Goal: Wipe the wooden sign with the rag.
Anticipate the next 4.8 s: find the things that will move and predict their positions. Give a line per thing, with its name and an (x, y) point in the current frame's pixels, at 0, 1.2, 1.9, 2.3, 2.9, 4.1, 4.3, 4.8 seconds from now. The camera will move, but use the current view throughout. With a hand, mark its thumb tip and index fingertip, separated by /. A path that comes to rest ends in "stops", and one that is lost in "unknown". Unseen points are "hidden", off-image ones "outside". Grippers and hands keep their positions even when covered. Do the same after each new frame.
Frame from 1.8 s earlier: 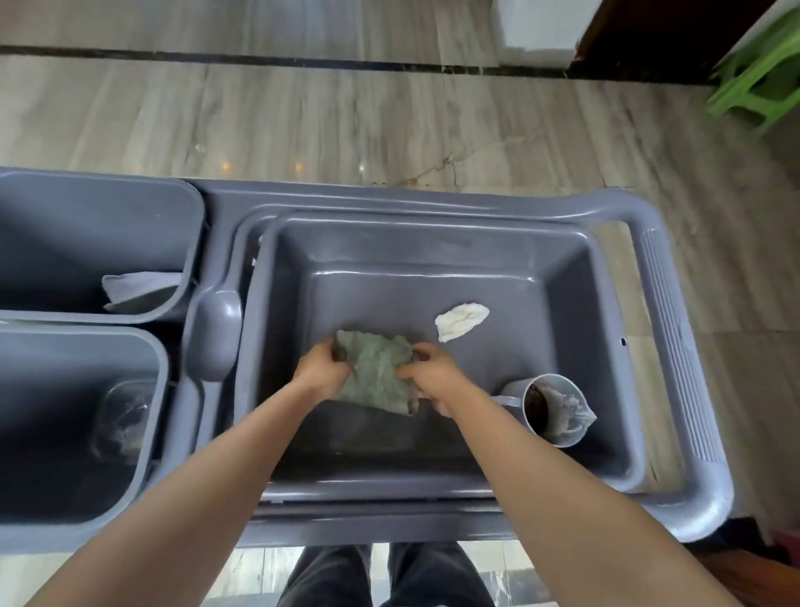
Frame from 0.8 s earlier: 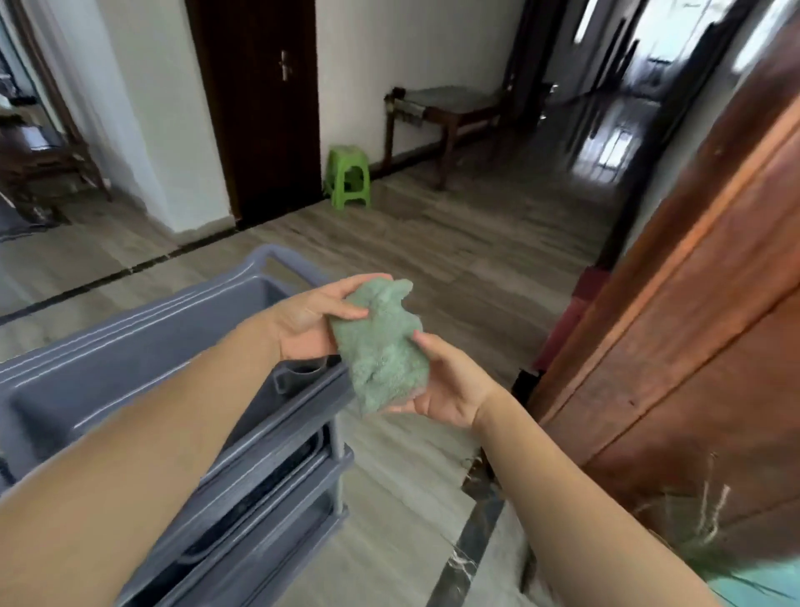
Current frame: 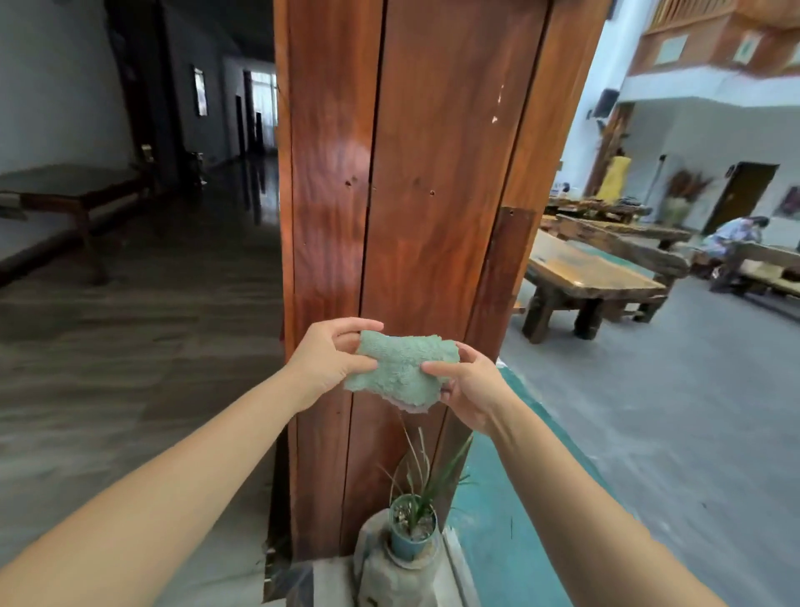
green cleaning rag: (400, 369) (439, 58) outside outside outside outside outside outside
left hand: (374, 367)/(384, 329) (407, 35)/(408, 27) outside outside outside outside outside outside
right hand: (419, 372)/(428, 343) (460, 57)/(460, 49) outside outside outside outside outside outside

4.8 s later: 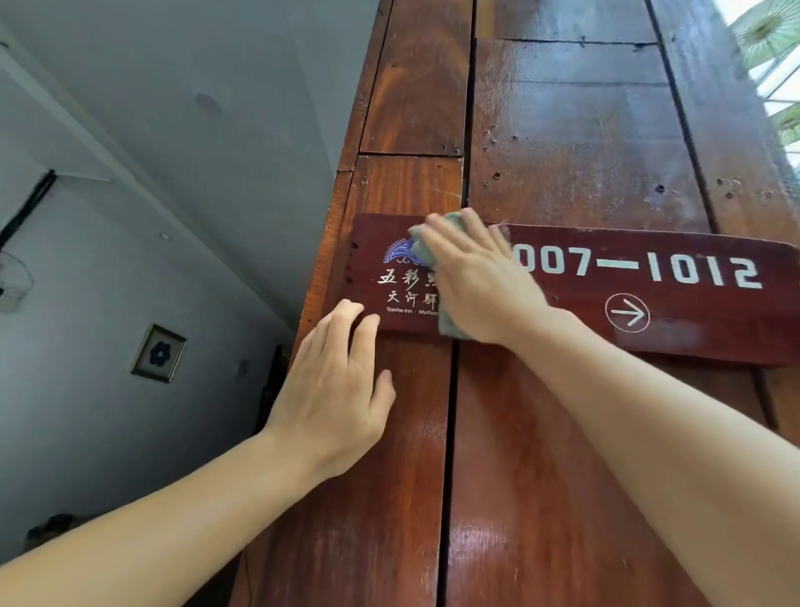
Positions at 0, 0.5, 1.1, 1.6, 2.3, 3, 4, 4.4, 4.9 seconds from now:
green cleaning rag: (448, 269) (510, 301) (592, 287) (677, 266) (689, 272) (721, 293) (596, 332) (646, 296) (480, 267)
left hand: (383, 370)/(366, 319) (450, 230)/(421, 216) (459, 246)/(425, 208) (467, 255)/(423, 215) (466, 258)/(428, 213) (466, 257)/(424, 217) (462, 253)/(422, 213) (473, 261)/(426, 213) (455, 262)/(433, 212)
right hand: (446, 269)/(425, 225) (499, 306)/(504, 248) (549, 288)/(584, 235) (681, 241)/(715, 206) (673, 254)/(740, 230) (699, 277)/(776, 275) (581, 333)/(594, 274) (628, 276)/(677, 239) (462, 257)/(464, 213)

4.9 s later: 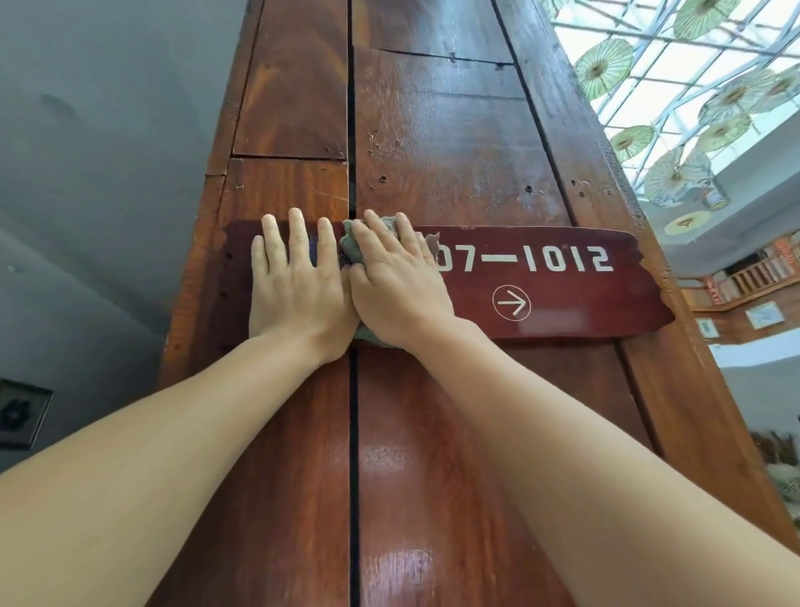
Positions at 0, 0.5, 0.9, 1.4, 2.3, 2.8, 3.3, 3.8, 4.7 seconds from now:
green cleaning rag: (372, 269) (467, 273) (565, 282) (633, 341) (642, 325) (602, 282) (505, 272) (359, 257) (540, 269)
left hand: (346, 266)/(318, 214) (358, 267)/(317, 225) (550, 305)/(485, 257) (557, 304)/(483, 263) (559, 304)/(484, 263) (563, 308)/(491, 259) (476, 337)/(434, 275) (377, 318)/(302, 254) (371, 316)/(291, 263)
right hand: (352, 260)/(351, 214) (459, 254)/(457, 218) (562, 275)/(566, 231) (643, 323)/(659, 284) (656, 285)/(665, 256) (613, 234)/(601, 228) (486, 219)/(486, 239) (321, 224)/(328, 222) (523, 217)/(508, 219)

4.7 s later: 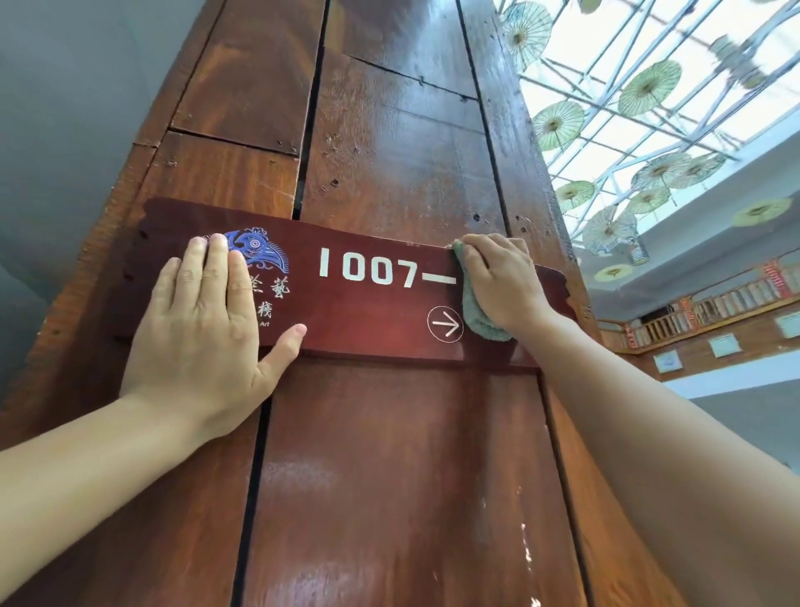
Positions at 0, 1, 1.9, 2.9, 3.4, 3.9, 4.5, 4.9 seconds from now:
green cleaning rag: (478, 294) (481, 288) (216, 236) (351, 270) (470, 284) (248, 251) (185, 270) (335, 285)
left hand: (298, 321)/(217, 254) (294, 323)/(219, 260) (270, 347)/(231, 276) (247, 366)/(225, 285) (234, 376)/(219, 294) (207, 357)/(108, 276) (183, 354)/(110, 282) (245, 325)/(210, 269)
right hand: (466, 242)/(453, 242) (479, 241)/(458, 242) (209, 201)/(190, 190) (329, 268)/(344, 233) (463, 268)/(498, 248) (216, 228)/(237, 181) (169, 263)/(175, 210) (326, 271)/(343, 225)

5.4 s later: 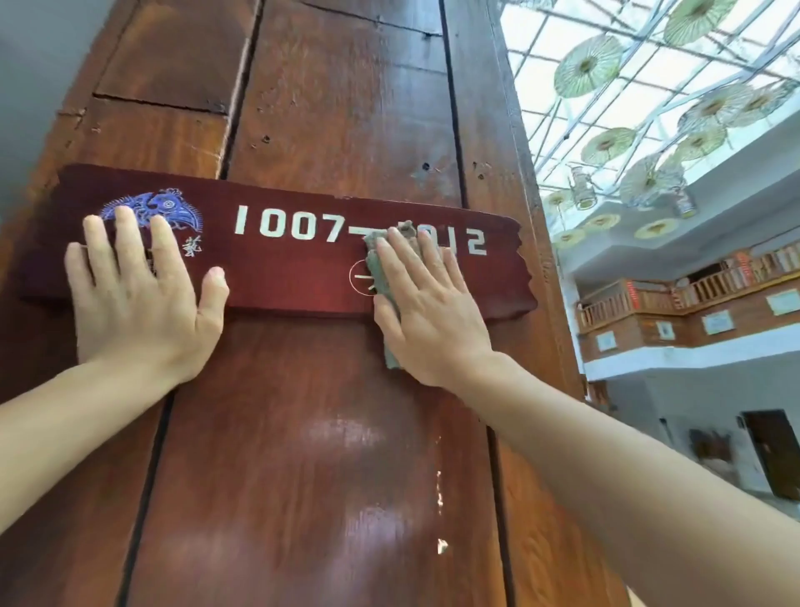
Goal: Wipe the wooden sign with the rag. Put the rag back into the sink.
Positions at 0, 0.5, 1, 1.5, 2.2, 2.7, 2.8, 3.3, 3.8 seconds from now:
green cleaning rag: (395, 288) (478, 304) (360, 538) hidden hidden hidden hidden hidden hidden
left hand: (215, 274)/(148, 229) (211, 293)/(146, 228) (328, 347)/(393, 449) unknown
right hand: (383, 293)/(384, 239) (469, 306)/(477, 253) (312, 401)/(335, 424) unknown

